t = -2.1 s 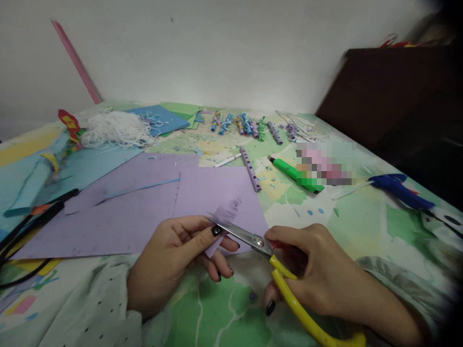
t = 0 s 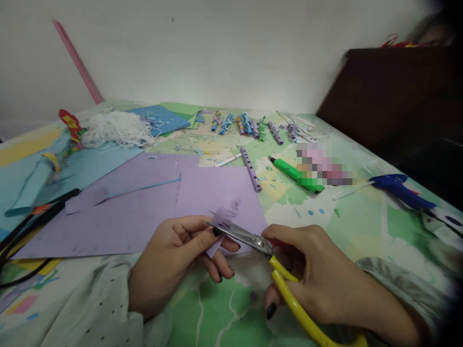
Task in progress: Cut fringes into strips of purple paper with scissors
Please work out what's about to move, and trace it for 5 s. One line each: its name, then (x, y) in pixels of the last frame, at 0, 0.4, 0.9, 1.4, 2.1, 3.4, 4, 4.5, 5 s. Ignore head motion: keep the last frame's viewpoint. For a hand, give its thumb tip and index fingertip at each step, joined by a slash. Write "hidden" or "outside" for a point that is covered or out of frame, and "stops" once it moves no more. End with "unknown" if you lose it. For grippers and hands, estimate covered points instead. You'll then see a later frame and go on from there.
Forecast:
scissors with yellow and red handles: (276, 263) (275, 263) (275, 264) (274, 264) (274, 263) (278, 227) (300, 232) (300, 232) (281, 232)
fringed purple paper strip: (226, 217) (223, 214) (224, 215) (226, 218) (231, 212) (232, 265) (233, 273) (232, 246) (221, 245)
left hand: (231, 231)/(235, 244) (230, 228)/(237, 243) (230, 226)/(238, 243) (230, 231)/(236, 244) (232, 232)/(237, 249) (222, 237)/(230, 233) (239, 246)/(244, 228) (238, 229)/(240, 214) (230, 225)/(234, 211)
right hand: (255, 299)/(272, 270) (255, 300)/(277, 272) (254, 300)/(280, 274) (257, 293)/(273, 274) (257, 294)/(278, 275) (277, 207)/(271, 194) (240, 249)/(230, 227) (238, 241)/(233, 220) (280, 226)/(277, 212)

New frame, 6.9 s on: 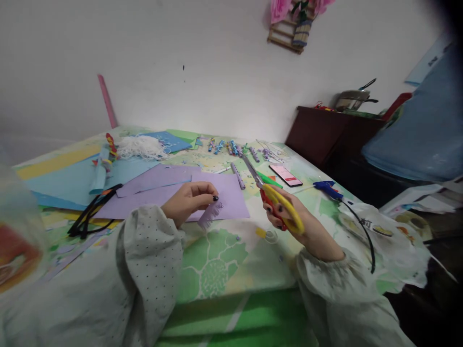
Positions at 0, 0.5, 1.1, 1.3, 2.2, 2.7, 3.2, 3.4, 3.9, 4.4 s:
scissors with yellow and red handles: (267, 192) (272, 272) (266, 292) (266, 293) stops
fringed purple paper strip: (212, 210) (215, 217) (220, 225) (222, 228) stops
left hand: (220, 200)/(217, 200) (222, 209)/(216, 209) (227, 220)/(221, 219) (228, 223)/(222, 221) (229, 226)/(225, 225) stops
right hand: (269, 203)/(259, 189) (271, 305)/(265, 283) (257, 316)/(255, 297) (256, 321)/(257, 301) (247, 323)/(254, 300) (243, 324)/(256, 301) (242, 327)/(255, 302) (242, 323)/(254, 301) (243, 321)/(254, 302) (241, 324)/(254, 302)

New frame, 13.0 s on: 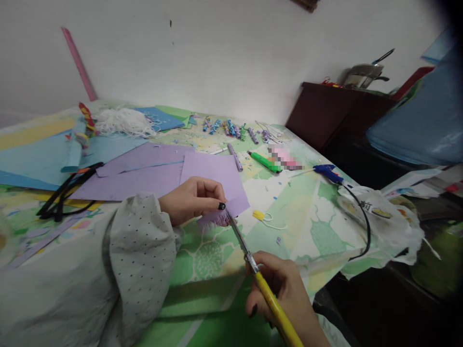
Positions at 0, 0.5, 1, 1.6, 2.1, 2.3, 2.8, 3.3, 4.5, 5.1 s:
right hand: (234, 302)/(248, 286) (232, 308)/(250, 286) (238, 319)/(256, 286) (240, 323)/(258, 290) (238, 317)/(255, 288) (239, 317)/(257, 288) (237, 316)/(258, 289) (236, 310)/(255, 288) (234, 304)/(251, 287) (231, 304)/(253, 288)

